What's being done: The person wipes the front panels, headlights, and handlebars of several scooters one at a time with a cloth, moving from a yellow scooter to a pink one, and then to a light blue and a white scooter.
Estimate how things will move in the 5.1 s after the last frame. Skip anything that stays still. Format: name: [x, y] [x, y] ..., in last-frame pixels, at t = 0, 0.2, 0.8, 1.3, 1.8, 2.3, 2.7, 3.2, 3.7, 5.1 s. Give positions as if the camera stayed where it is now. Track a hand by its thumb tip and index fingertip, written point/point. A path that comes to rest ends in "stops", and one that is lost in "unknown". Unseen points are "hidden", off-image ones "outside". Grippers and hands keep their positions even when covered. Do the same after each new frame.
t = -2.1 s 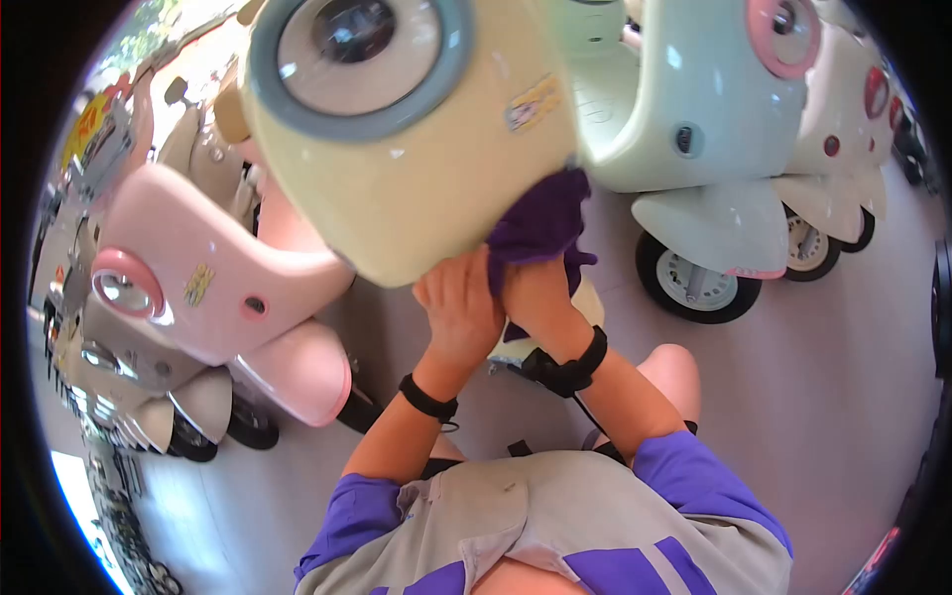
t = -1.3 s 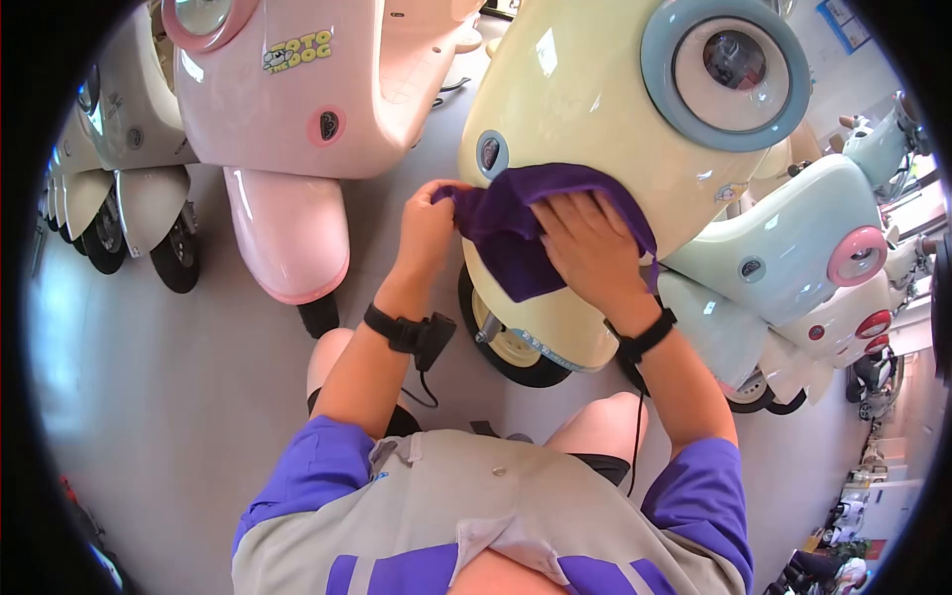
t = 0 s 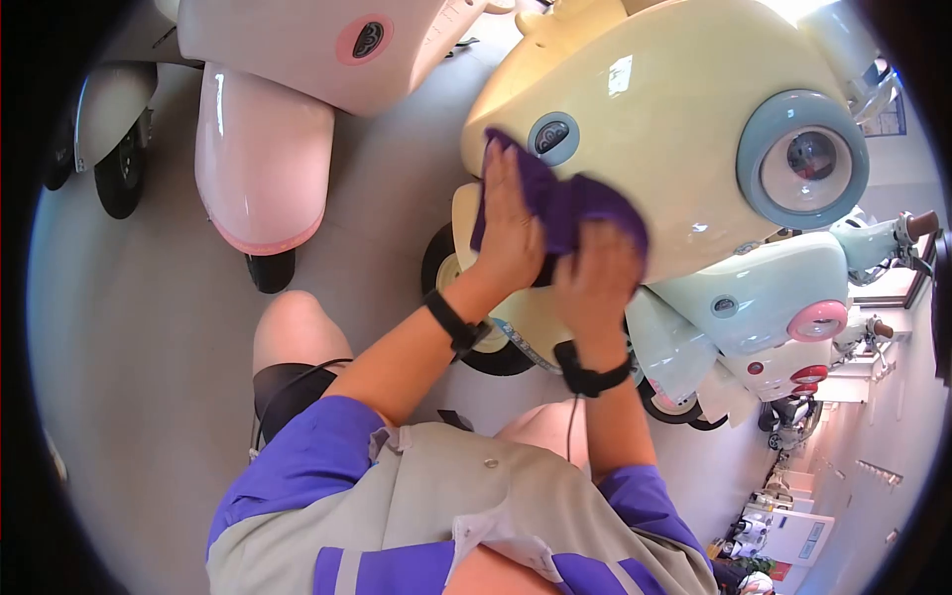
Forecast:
purple cleaning cloth: [562, 208] [596, 154] [617, 174] [488, 144] [601, 164] [700, 233] [599, 329] [575, 311] [509, 240] [540, 333]
left hand: [537, 210]/[512, 149] [563, 144]/[533, 86] [619, 197]/[604, 116] [487, 159]/[483, 134] [599, 184]/[581, 88] [678, 235]/[721, 202] [550, 362]/[574, 312] [544, 342]/[552, 295] [485, 257]/[486, 212] [526, 364]/[537, 332]
right hand: [568, 253]/[586, 215] [592, 183]/[623, 141] [632, 217]/[647, 172] [452, 174]/[443, 140] [587, 217]/[631, 171] [678, 249]/[714, 227] [594, 340]/[618, 315] [558, 331]/[591, 299] [490, 257]/[489, 227] [542, 361]/[550, 334]

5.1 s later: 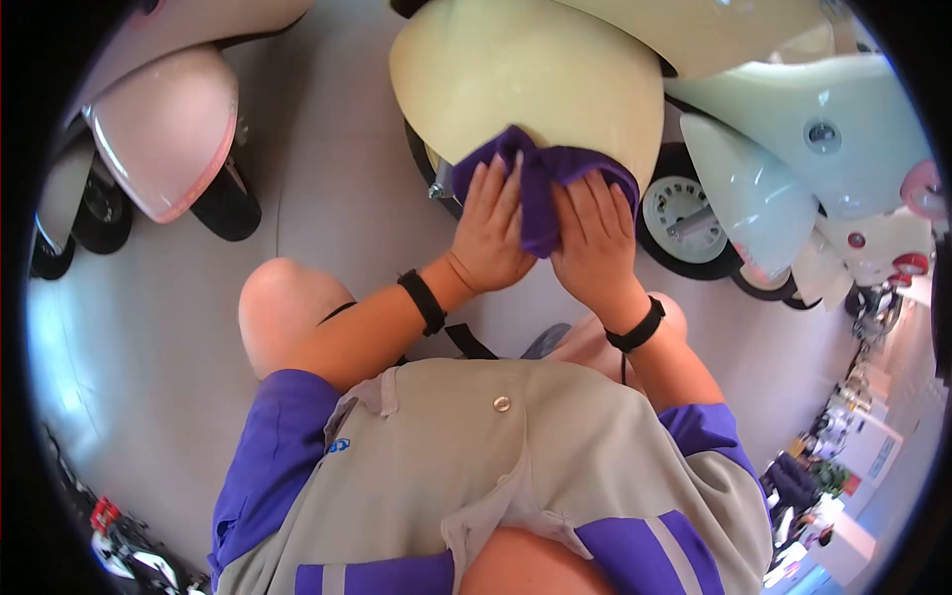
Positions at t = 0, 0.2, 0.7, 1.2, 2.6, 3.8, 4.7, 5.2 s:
purple cleaning cloth: [541, 181] [606, 197] [608, 198] [656, 189] [762, 102] outside outside outside
left hand: [534, 232]/[534, 179] [562, 229]/[602, 199] [568, 214]/[602, 182] [613, 206]/[660, 181] [777, 98]/[810, 100] outside outside outside
right hand: [558, 224]/[553, 178] [601, 218]/[642, 177] [603, 217]/[645, 180] [639, 197]/[680, 162] [745, 63]/[753, 36] [653, 8]/outside unknown

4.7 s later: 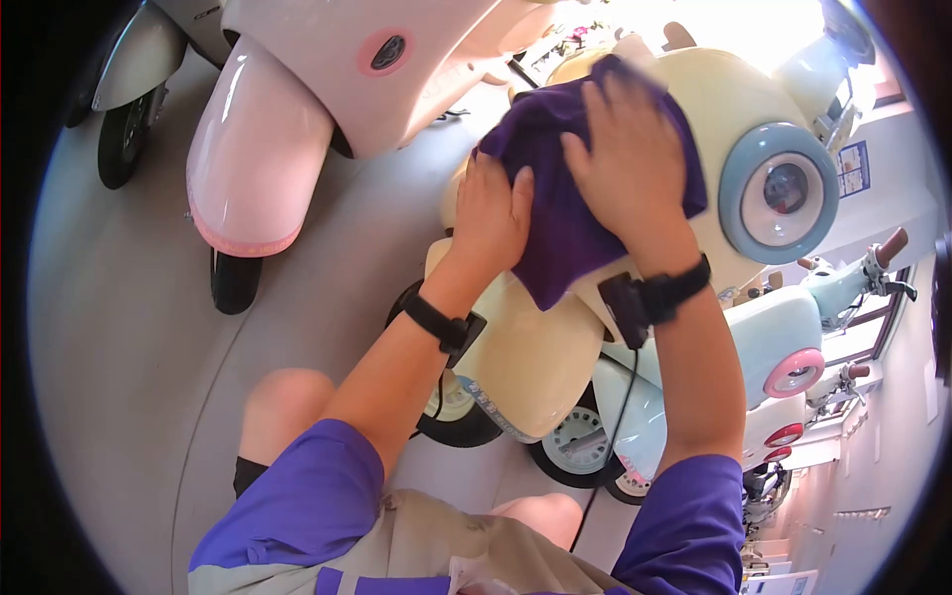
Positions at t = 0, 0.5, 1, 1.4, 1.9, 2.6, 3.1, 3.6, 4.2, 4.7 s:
purple cleaning cloth: [565, 178] [516, 224] [503, 191] [501, 240] [553, 203] [664, 285] [597, 408] [579, 391] [550, 385] [575, 381]
left hand: [522, 176]/[499, 158] [515, 218]/[509, 169] [491, 200]/[488, 181] [498, 233]/[492, 194] [536, 220]/[551, 185] [667, 290]/[692, 232] [557, 385]/[581, 370] [551, 393]/[579, 383] [522, 392]/[553, 382] [549, 398]/[579, 391]
right hand: [574, 137]/[595, 85] [543, 265]/[531, 209] [511, 173]/[515, 130] [524, 293]/[513, 245] [569, 226]/[580, 167] [648, 316]/[688, 280] [618, 396]/[631, 380] [543, 397]/[598, 369] [532, 411]/[565, 381] [547, 406]/[579, 379]

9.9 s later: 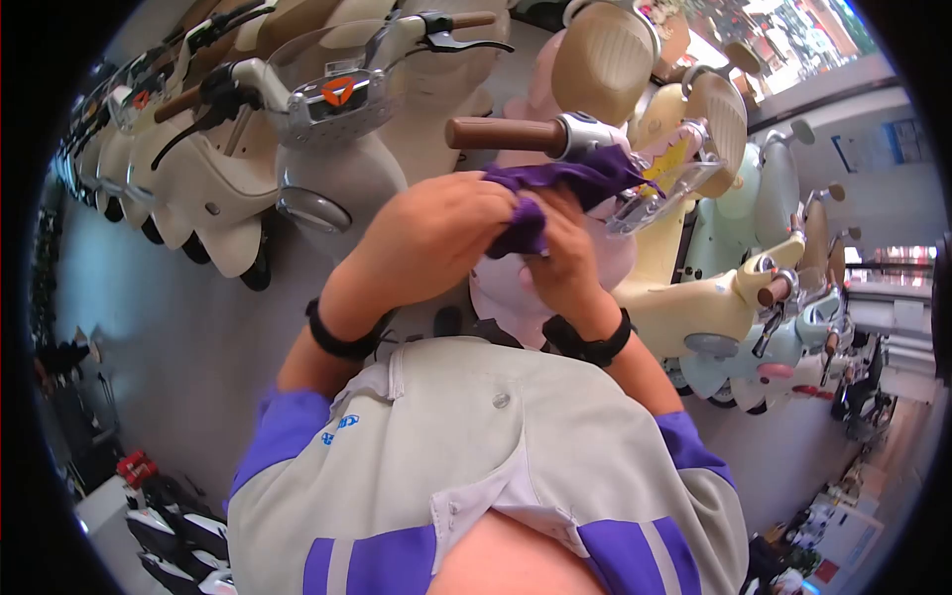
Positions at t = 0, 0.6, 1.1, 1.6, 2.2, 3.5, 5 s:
purple cleaning cloth: [553, 186] [505, 206] [599, 171] [646, 266] [612, 243] [664, 265] [628, 260]
left hand: [491, 221]/[507, 214] [488, 170]/[491, 161] [551, 180]/[555, 165] [626, 285]/[621, 255] [585, 256]/[594, 241] [640, 286]/[642, 272] [590, 285]/[599, 275]
right hand: [508, 248]/[504, 213] [530, 217]/[517, 185] [627, 158]/[621, 131] [665, 267]/[678, 252] [620, 252]/[636, 235] [669, 262]/[676, 251] [618, 259]/[639, 243]

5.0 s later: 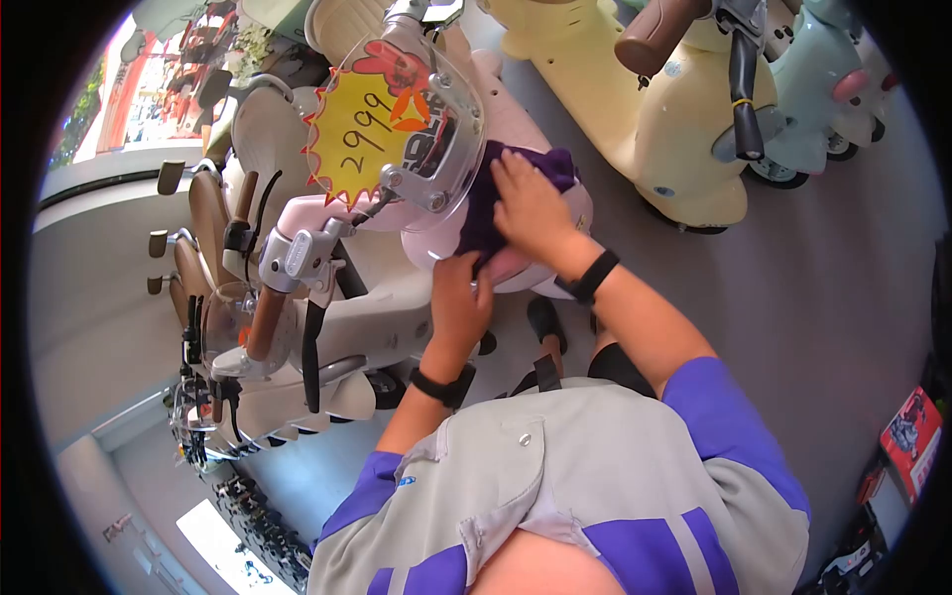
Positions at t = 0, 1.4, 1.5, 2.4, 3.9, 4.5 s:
purple cleaning cloth: [503, 196] [493, 230] [513, 214] [420, 274] [416, 246] [476, 264]
left hand: [485, 270]/[479, 254] [455, 257]/[459, 252] [472, 254]/[472, 244] [409, 273]/[406, 250] [449, 264]/[425, 241] [487, 301]/[473, 278]
right hand: [499, 203]/[500, 163] [486, 186]/[482, 151] [529, 151]/[531, 148] [427, 276]/[404, 237] [446, 276]/[424, 251] [506, 292]/[483, 264]

